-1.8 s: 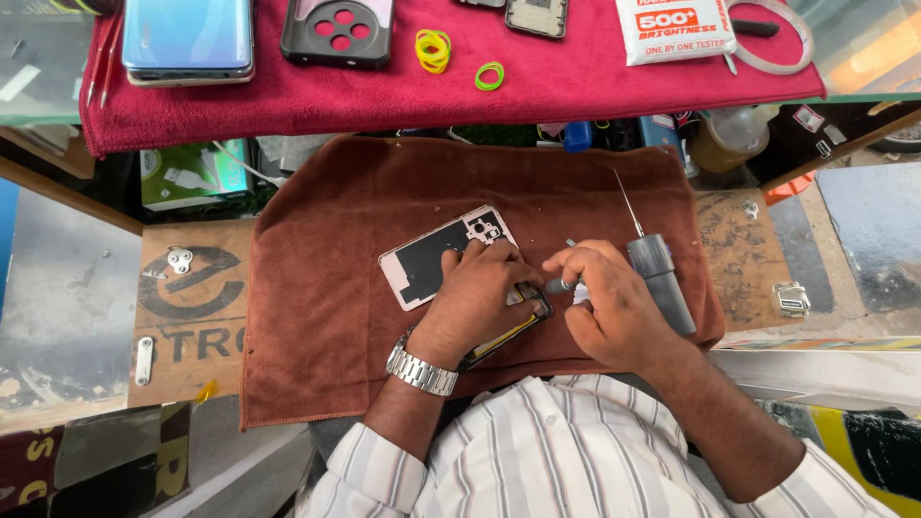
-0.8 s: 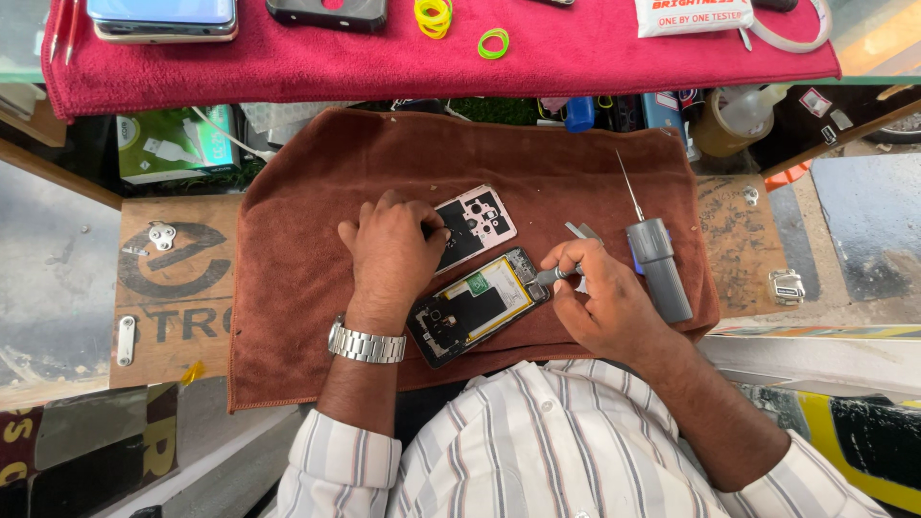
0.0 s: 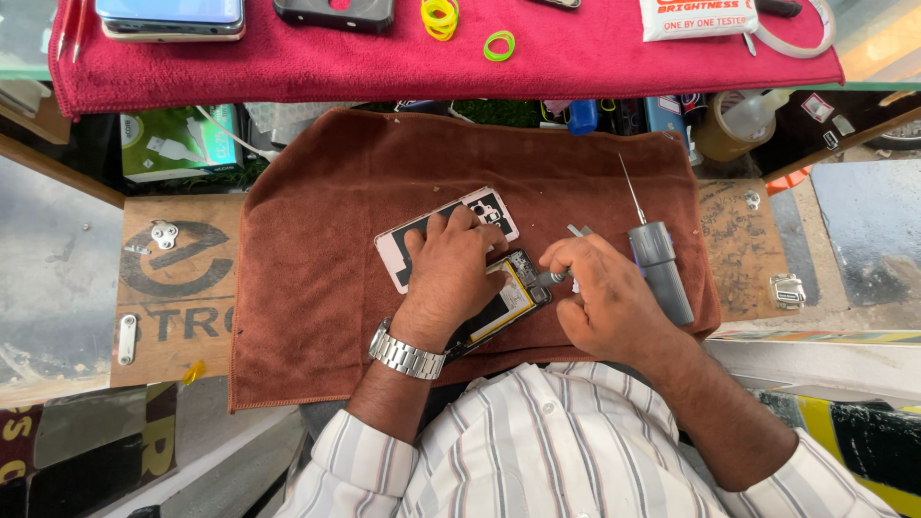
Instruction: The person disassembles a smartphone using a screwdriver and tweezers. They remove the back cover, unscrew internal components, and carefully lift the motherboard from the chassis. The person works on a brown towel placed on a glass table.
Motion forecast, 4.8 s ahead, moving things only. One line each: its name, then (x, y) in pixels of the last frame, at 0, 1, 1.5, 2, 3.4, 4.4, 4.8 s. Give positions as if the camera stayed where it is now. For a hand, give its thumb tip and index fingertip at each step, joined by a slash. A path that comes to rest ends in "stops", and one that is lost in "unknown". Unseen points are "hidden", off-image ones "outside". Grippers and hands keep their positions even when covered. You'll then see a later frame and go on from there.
opened smartphone with yellow-edged battery: (494, 305) (491, 303) (491, 303) (502, 301) (486, 316) (468, 320) (479, 313)
small silver screwdriver: (551, 278) (593, 243) (561, 263) (550, 284) stops
red tweezers: (71, 26) (71, 26) (71, 26) (71, 26) (71, 26) (71, 26) (28, 14)
white and orange MOVIQ packet: (698, 14) (698, 14) (698, 14) (698, 14) outside outside outside
left hand: (503, 286)/(502, 251) (494, 261)/(492, 253) (460, 235)/(446, 224) (501, 352)/(491, 265) (489, 367)/(462, 281) (473, 357)/(441, 285) (15, 35)/outside
right hand: (565, 293)/(557, 265) (589, 256)/(609, 238) (568, 286)/(581, 284) (592, 269)/(604, 265) (575, 35)/outside (733, 62)/(769, 37) (662, 228)/(683, 207)

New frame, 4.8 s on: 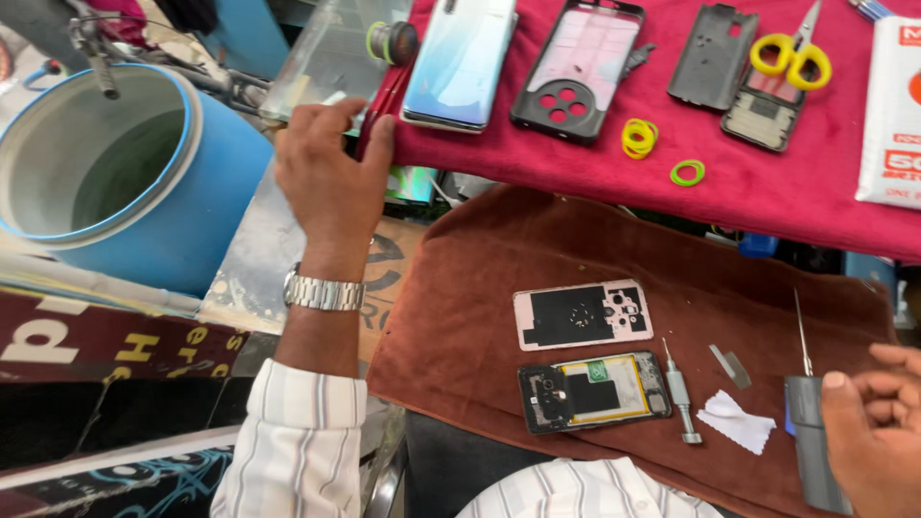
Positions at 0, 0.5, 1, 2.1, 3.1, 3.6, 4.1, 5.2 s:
opened smartphone with yellow-edged battery: (593, 391) (593, 391) (620, 400) (687, 331) (717, 359) (732, 374) (736, 391) (718, 391)
red tweezers: (383, 101) (352, 160) (820, 508) outside outside outside (853, 482) (812, 467)
black motherboard cover with flap: (561, 397) (561, 397) hidden (686, 389) (701, 410) (703, 415) (701, 426) (682, 434)
left hand: (384, 118)/(360, 109) (324, 196)/(338, 199) (644, 468)/(641, 384) (658, 304)/(739, 314) (658, 313)/(750, 317) (693, 333)/(765, 338) (697, 330)/(777, 360) (712, 389)/(753, 356)
right hand: (835, 385)/(871, 371) (752, 420)/(774, 388) (775, 457)/(728, 454) outside/(855, 511) (818, 496)/(808, 471) (787, 487)/(774, 473) (797, 474)/(778, 461) (782, 463)/(770, 456)

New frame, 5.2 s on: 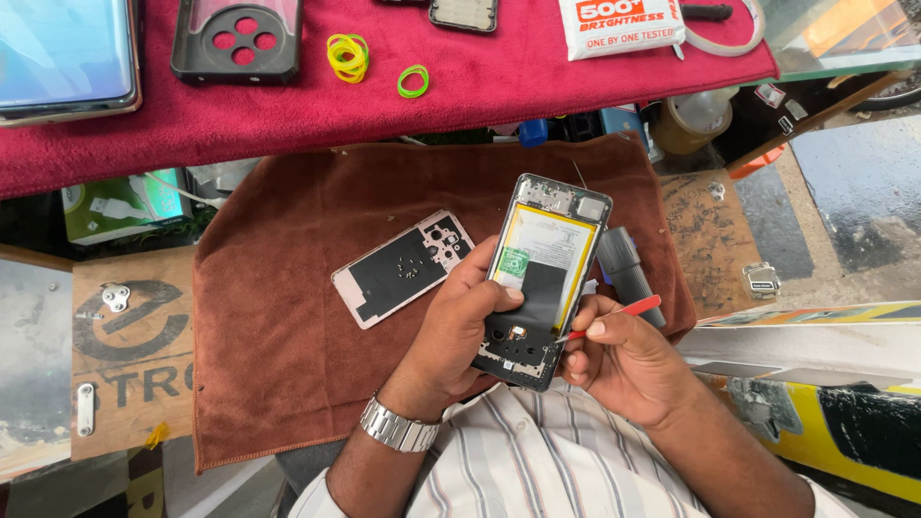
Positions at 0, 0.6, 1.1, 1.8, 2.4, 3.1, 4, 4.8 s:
opened smartphone with yellow-edged battery: (540, 279) (514, 266) (487, 264) (455, 247) (448, 247) (458, 262) (448, 250) (403, 248)
red tweezers: (614, 317) (672, 295) (607, 373) (607, 357) (589, 365) (588, 367) (596, 347) (554, 267)
black motherboard cover with flap: (524, 334) (526, 320) (538, 376) (532, 378) (532, 372) (524, 360) (543, 370) (509, 327)
left hand: (515, 294)/(540, 243) (493, 327)/(523, 221) (449, 242)/(509, 208) (395, 235)/(466, 189) (387, 239)/(457, 186) (382, 231)/(472, 191) (379, 225)/(458, 190) (341, 226)/(403, 184)
right hand: (597, 322)/(587, 321) (660, 282)/(626, 271) (547, 385)/(582, 368) (543, 351)/(576, 347) (531, 339)/(510, 343) (533, 341)/(515, 332) (550, 342)/(535, 348) (576, 273)/(550, 240)

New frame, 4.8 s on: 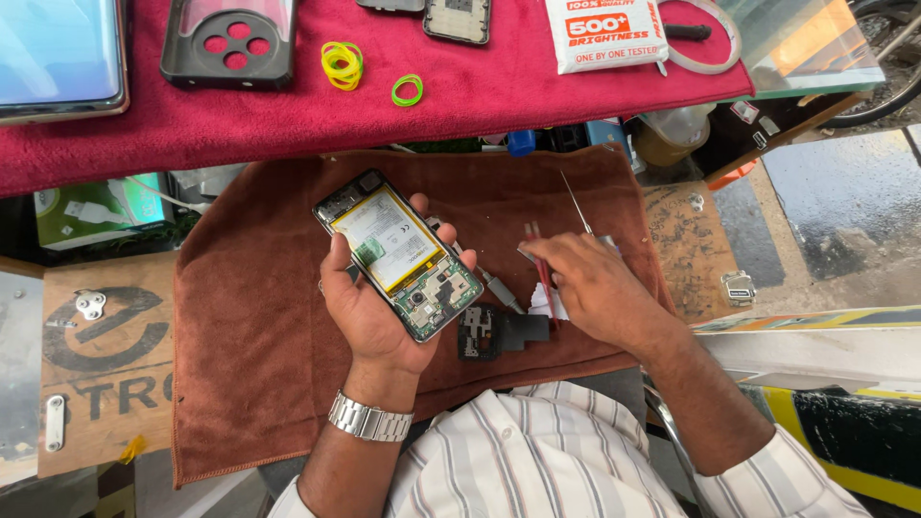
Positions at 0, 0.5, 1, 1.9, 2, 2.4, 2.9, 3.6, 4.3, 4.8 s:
opened smartphone with yellow-edged battery: (397, 255) (416, 255) (416, 256) (308, 471) (310, 472) hidden hidden (380, 452) (396, 301) (345, 266)
grey electric rotary tool with long metal rod: (610, 250) (618, 278) (643, 315) (678, 353) (680, 349) (827, 496) (848, 516) (664, 336) (721, 347) (705, 414)
left hand: (335, 232)/(397, 191) (357, 232)/(418, 196) (359, 233)/(420, 197) (301, 451)/(335, 427) (303, 451)/(336, 427) (325, 445)/(353, 427) (344, 440)/(371, 422) (334, 441)/(389, 372) (340, 302)/(425, 224) (307, 298)/(354, 173)
right hand: (566, 279)/(540, 247) (603, 299)/(629, 239) (655, 315)/(612, 288) (660, 377)/(649, 309) (659, 371)/(661, 307) (766, 485)/(843, 484) (825, 513)/(882, 502) (724, 337)/(652, 260) (794, 358)/(714, 277) (735, 439)/(674, 344)

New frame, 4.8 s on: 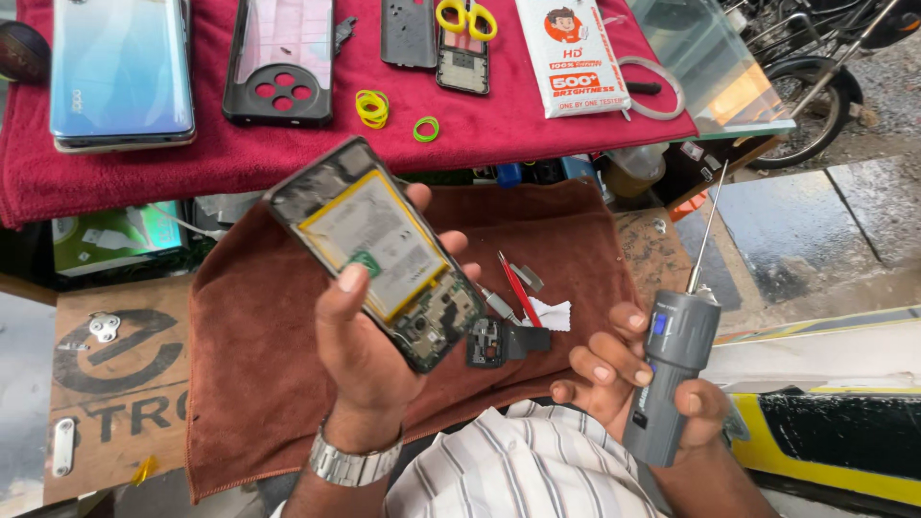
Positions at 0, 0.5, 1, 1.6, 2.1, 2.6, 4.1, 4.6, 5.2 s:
opened smartphone with yellow-edged battery: (377, 255) (329, 248) (375, 251) (377, 251) (380, 252) (390, 255) hidden (346, 208) (355, 250)
grey electric rotary tool with long metal rod: (669, 376) (656, 368) (704, 402) (585, 353) (653, 400) (594, 392) hidden hidden (546, 441)
left hand: (353, 272)/(382, 186) (309, 262)/(330, 182) (362, 263)/(379, 189) (366, 260)/(385, 189) (377, 259)/(395, 195) (369, 263)/(399, 196) unknown
right hand: (694, 395)/(641, 328) (669, 389)/(630, 301) (740, 438)/(682, 326) (553, 374)/(593, 314) (668, 436)/(602, 334) (608, 415)/(559, 347) unknown

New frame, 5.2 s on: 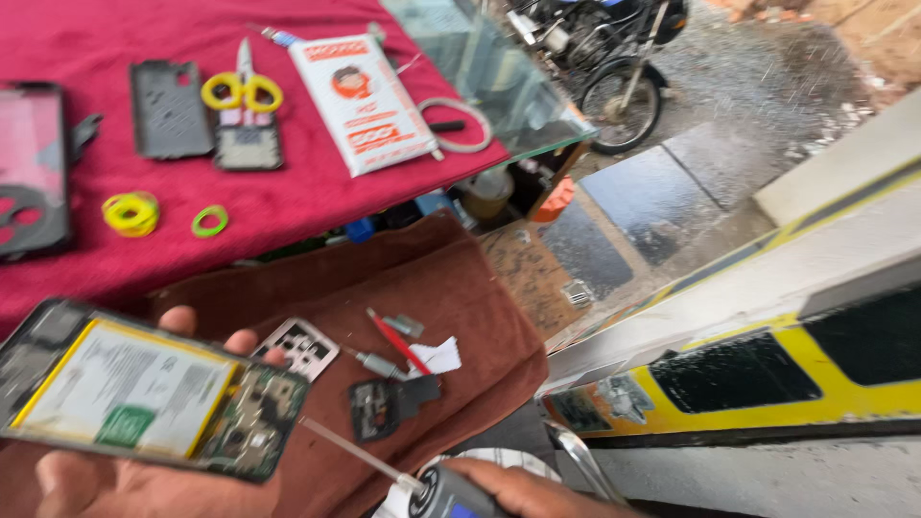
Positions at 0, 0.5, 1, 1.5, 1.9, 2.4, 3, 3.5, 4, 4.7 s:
opened smartphone with yellow-edged battery: (151, 394) (94, 420) (84, 415) (78, 420) (80, 424) (95, 463) (176, 462) (147, 489) (92, 464) (119, 477)
grey electric rotary tool with long metal rod: (458, 501) (506, 487) (505, 496) (508, 496) (505, 494) (498, 496) (490, 497) (491, 498) (499, 493) (489, 497)
left hand: (12, 462)/(102, 333) (8, 503)/(79, 357) outside/(95, 351) outside/(98, 357) outside/(107, 357) outside/(112, 389) outside/(151, 394) outside/(105, 420) outside/(106, 399) outside/(144, 386)
right hand: (472, 507)/(439, 462) (518, 485)/(485, 443) (516, 493)/(488, 447) (515, 482)/(492, 447) (511, 479)/(488, 450) (504, 475)/(490, 449) (495, 490)/(479, 454) (496, 492)/(480, 453) (504, 481)/(489, 446) (494, 492)/(476, 454)

